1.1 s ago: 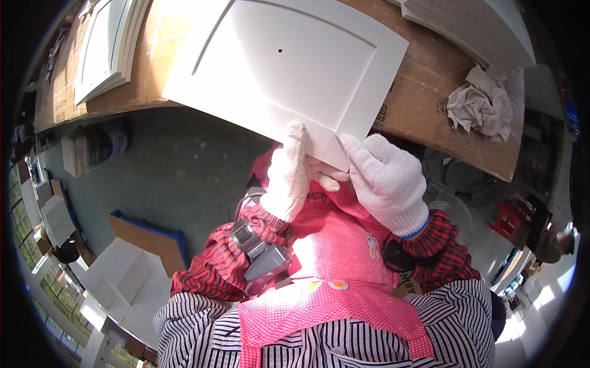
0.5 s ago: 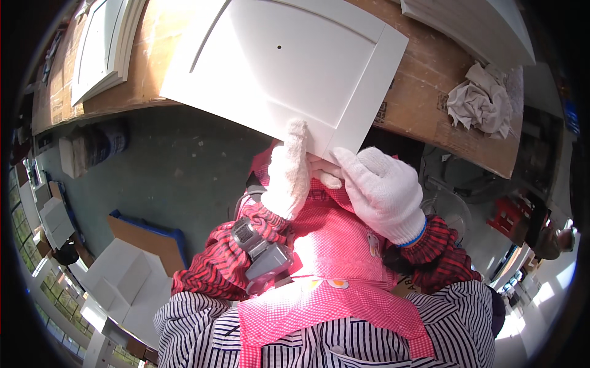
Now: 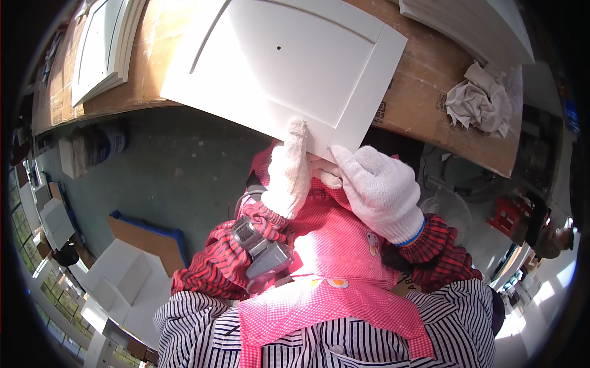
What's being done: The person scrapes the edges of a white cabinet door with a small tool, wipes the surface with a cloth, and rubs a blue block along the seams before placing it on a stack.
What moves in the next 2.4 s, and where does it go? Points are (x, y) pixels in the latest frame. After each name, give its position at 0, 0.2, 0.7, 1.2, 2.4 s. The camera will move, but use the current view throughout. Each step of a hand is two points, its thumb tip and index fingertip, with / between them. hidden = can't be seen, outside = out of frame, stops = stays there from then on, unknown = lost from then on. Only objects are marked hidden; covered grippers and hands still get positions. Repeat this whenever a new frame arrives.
white cabinet door: (281, 60) (281, 56) (263, 90) (259, 91) (298, 80)
left hand: (292, 117)/(328, 136) (291, 121)/(316, 129) (246, 170)/(267, 160) (281, 176)/(270, 162) (251, 167)/(264, 153)
right hand: (342, 176)/(337, 148) (345, 179)/(336, 156) (355, 144)/(344, 124) (370, 127)/(362, 106) (338, 174)/(329, 156)

